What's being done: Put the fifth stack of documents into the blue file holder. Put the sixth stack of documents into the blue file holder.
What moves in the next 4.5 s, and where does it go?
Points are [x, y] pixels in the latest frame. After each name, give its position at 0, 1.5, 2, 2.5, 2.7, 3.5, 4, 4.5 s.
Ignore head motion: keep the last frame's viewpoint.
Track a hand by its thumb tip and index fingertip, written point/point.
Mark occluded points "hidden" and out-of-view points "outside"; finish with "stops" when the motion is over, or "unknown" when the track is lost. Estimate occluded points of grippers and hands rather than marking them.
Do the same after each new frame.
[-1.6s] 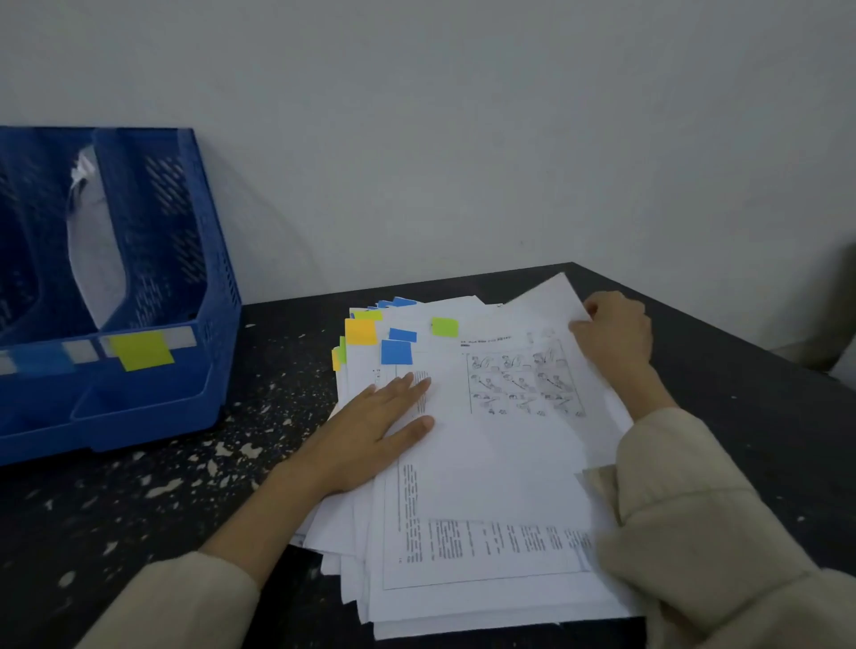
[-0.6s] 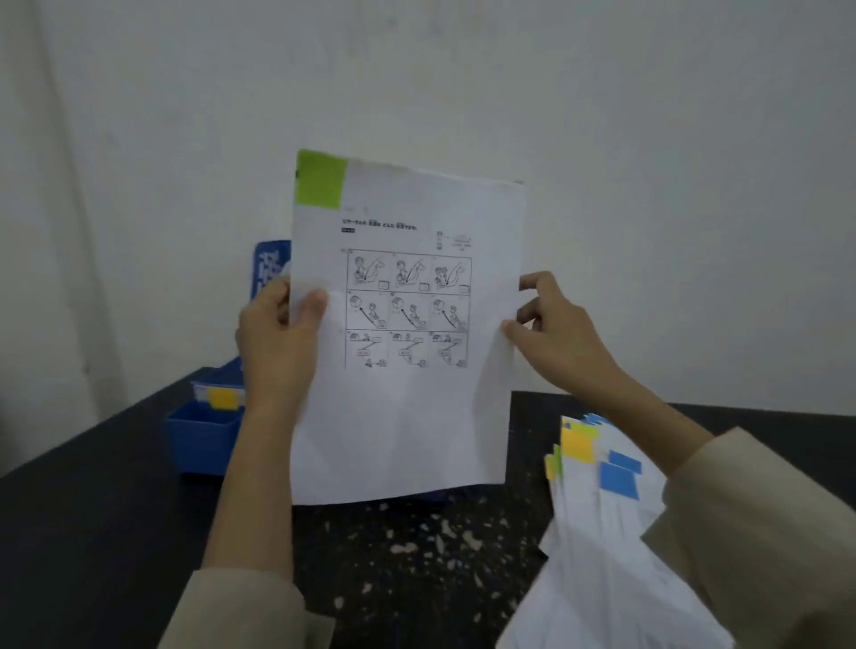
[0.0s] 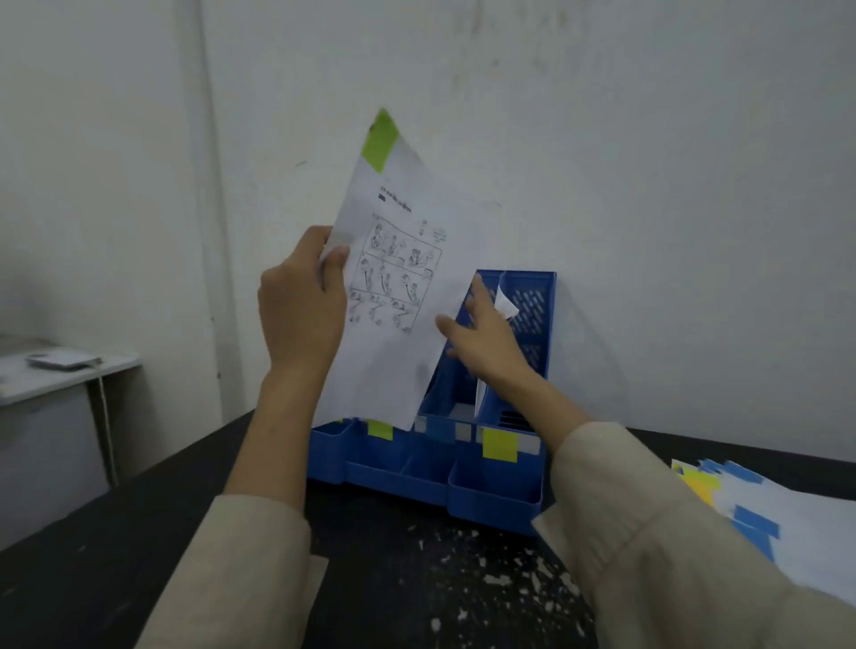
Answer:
illustrated document with green tab: [395, 288] [439, 321] [433, 328] [424, 336] [421, 339] [424, 342] [430, 337] [430, 337]
left hand: [333, 244]/[336, 248] [424, 340]/[425, 347] [392, 345]/[396, 346] [408, 378]/[399, 404] [410, 388]/[396, 405] [426, 401]/[419, 409] [436, 359]/[432, 386] [441, 385]/[428, 400]
right hand: [436, 315]/[464, 272] [432, 417]/[424, 369] [434, 422]/[425, 386] [431, 421]/[425, 377] [445, 424]/[432, 379] [447, 431]/[441, 374] [445, 430]/[441, 369] [447, 427]/[440, 367]

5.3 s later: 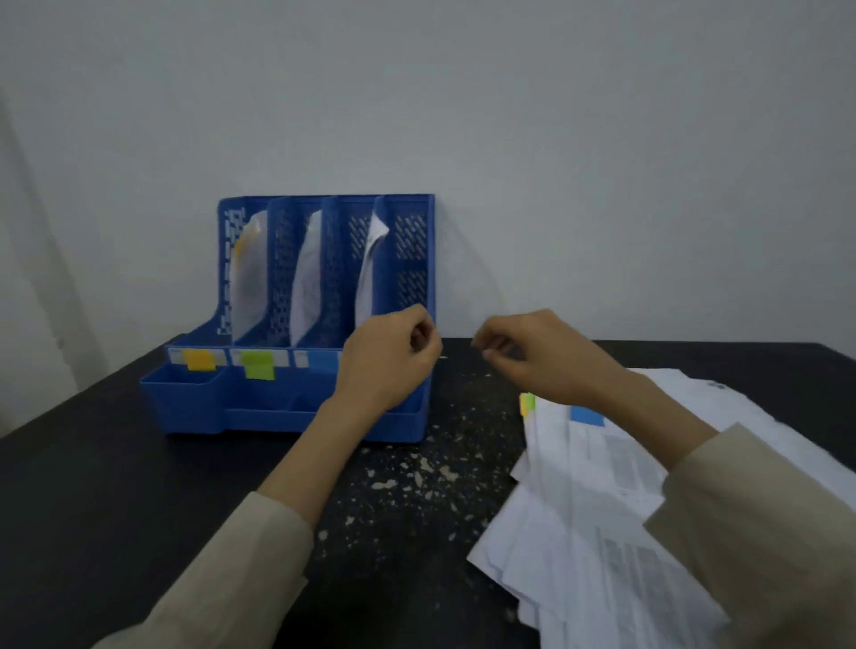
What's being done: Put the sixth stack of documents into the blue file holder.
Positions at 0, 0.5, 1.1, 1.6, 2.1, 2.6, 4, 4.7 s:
dense text document with blue tab: [642, 515] [642, 515] [735, 525] [750, 462] [604, 320] [408, 281] [307, 228] [364, 254]
left hand: [436, 328]/[431, 335] [587, 476]/[591, 458] [599, 486]/[591, 440] [568, 428]/[563, 379] [504, 336]/[469, 295] [307, 252]/[320, 245] [236, 117]/[261, 97] [347, 295]/[363, 264]
right hand: [486, 351]/[471, 348] [745, 441]/[767, 449] [795, 436]/[798, 438] [835, 346]/[825, 324] [732, 219]/[719, 245] [506, 222]/[512, 199] [349, 348]/[365, 302] [354, 341]/[369, 299]

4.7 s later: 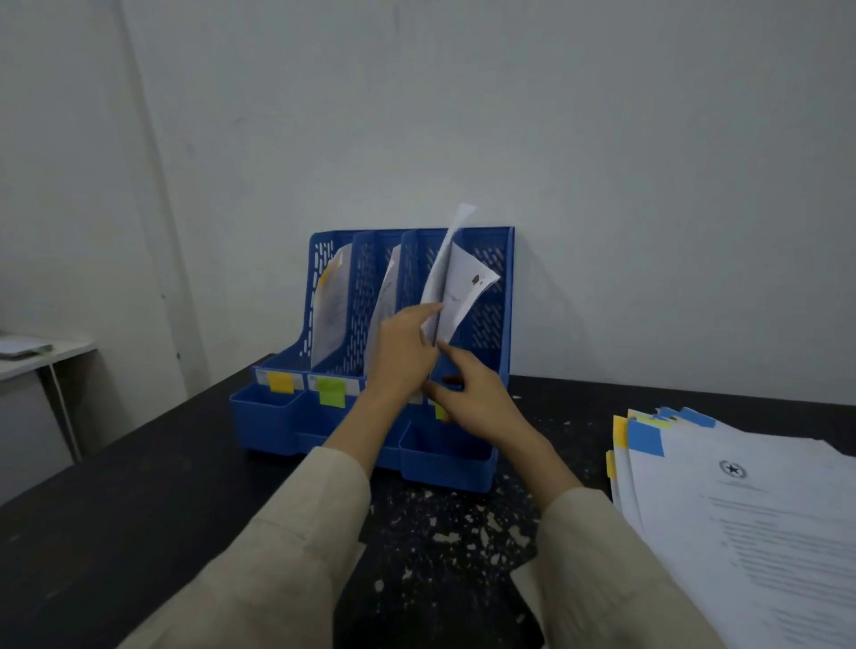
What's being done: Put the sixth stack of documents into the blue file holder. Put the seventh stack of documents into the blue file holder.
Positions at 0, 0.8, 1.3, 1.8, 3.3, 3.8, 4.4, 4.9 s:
dense text document with blue tab: [437, 288] [433, 304] [447, 298] [439, 305] [431, 311] [451, 306] stops
star emblem document with blue tab: [762, 542] [762, 542] [762, 542] [762, 542] [762, 542] [762, 542] [762, 542] outside
left hand: [418, 329]/[436, 298] [423, 348]/[426, 366] [441, 342]/[426, 374] [437, 341]/[423, 373] [428, 349]/[416, 380] [444, 347]/[432, 338] [649, 543]/[663, 520] [661, 569]/[664, 522]
right hand: [422, 376]/[439, 333] [458, 388]/[451, 338] [460, 392]/[447, 331] [468, 389]/[465, 334] [487, 375]/[480, 332] [537, 354]/[517, 336] outside outside

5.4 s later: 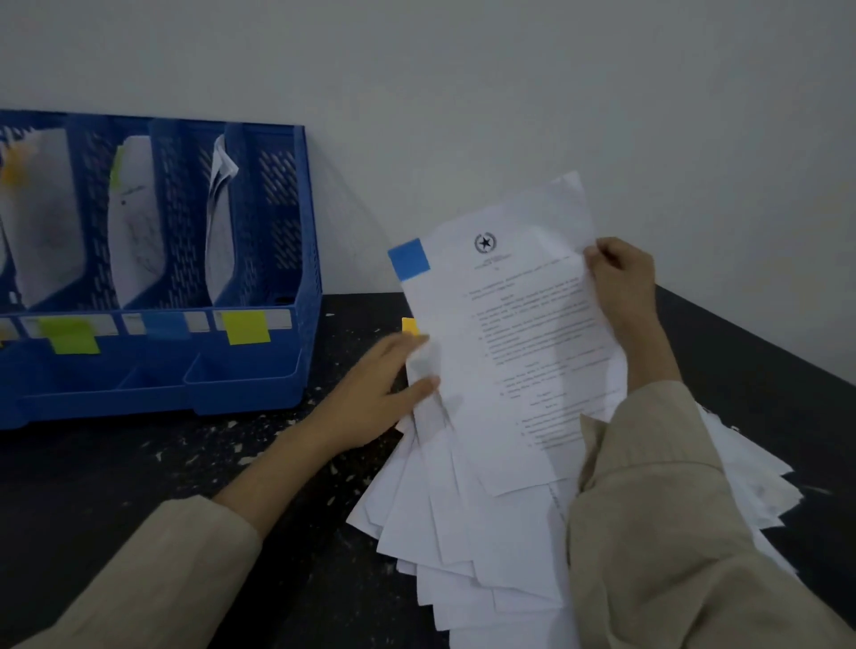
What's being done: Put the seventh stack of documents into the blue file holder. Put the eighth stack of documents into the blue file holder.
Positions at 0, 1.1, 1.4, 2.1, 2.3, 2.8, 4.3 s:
star emblem document with blue tab: [522, 341] [22, 233] [5, 220] [150, 65] [179, 126] [203, 171] [197, 210]
left hand: [437, 378]/[434, 332] outside outside [60, 1]/outside [147, 150]/[152, 78] [205, 237]/[184, 148] [219, 268]/[210, 292]
right hand: [592, 247]/[576, 259] [171, 191]/[162, 195] [218, 235]/[231, 209] [227, 248]/[226, 210] [229, 245]/[229, 205] [236, 246]/[228, 195] [262, 246]/[250, 204]

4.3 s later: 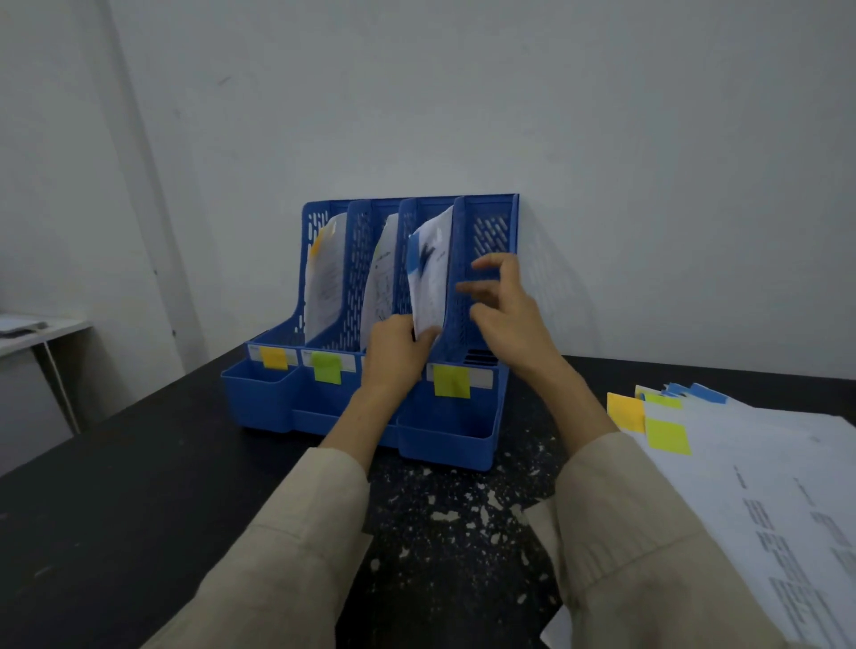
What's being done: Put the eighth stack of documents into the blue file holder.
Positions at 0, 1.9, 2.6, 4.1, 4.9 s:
star emblem document with blue tab: [429, 274] [454, 282] stops
approved-stamped document with yellow tab: [765, 515] [799, 548] [721, 381] [515, 250] [517, 254]
left hand: [435, 324]/[426, 344] [656, 509]/[664, 489] [621, 370]/[642, 347] [522, 339]/[522, 269] [464, 307]/[480, 295]
right hand: [478, 308]/[474, 270] outside outside [529, 295]/[533, 256] [526, 272]/[527, 239]

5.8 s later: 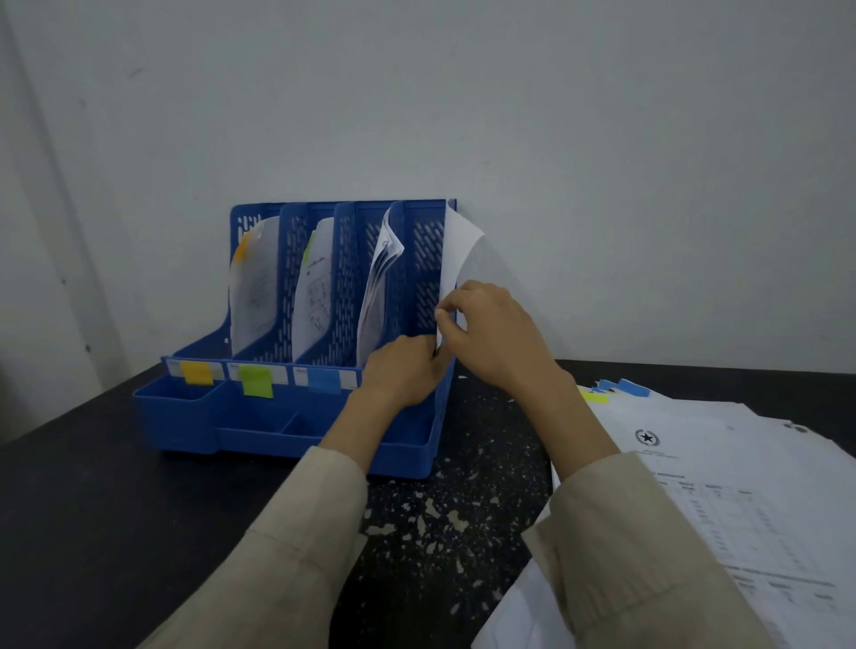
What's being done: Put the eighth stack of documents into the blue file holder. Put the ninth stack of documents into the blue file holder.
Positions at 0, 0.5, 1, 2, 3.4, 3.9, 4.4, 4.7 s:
approved-stamped document with yellow tab: [449, 272] [441, 289] [450, 288] [439, 293] [449, 293] stops
table document with orange tab: [702, 515] [702, 515] [702, 515] [702, 515] [702, 515] [702, 515] [696, 556] [676, 435]
left hand: [446, 345]/[425, 372] [431, 343]/[417, 375] [451, 337]/[429, 358] [453, 337]/[419, 373] [460, 334]/[430, 325] [566, 464]/[566, 457] [590, 517]/[594, 459] [600, 458]/[598, 397]
right hand: [440, 304]/[438, 308] [467, 305]/[450, 305] [518, 308]/[504, 309] [536, 325]/[527, 330] [542, 333]/[533, 339] [725, 450]/[775, 437] [749, 456]/[794, 455] [763, 354]/[764, 350]

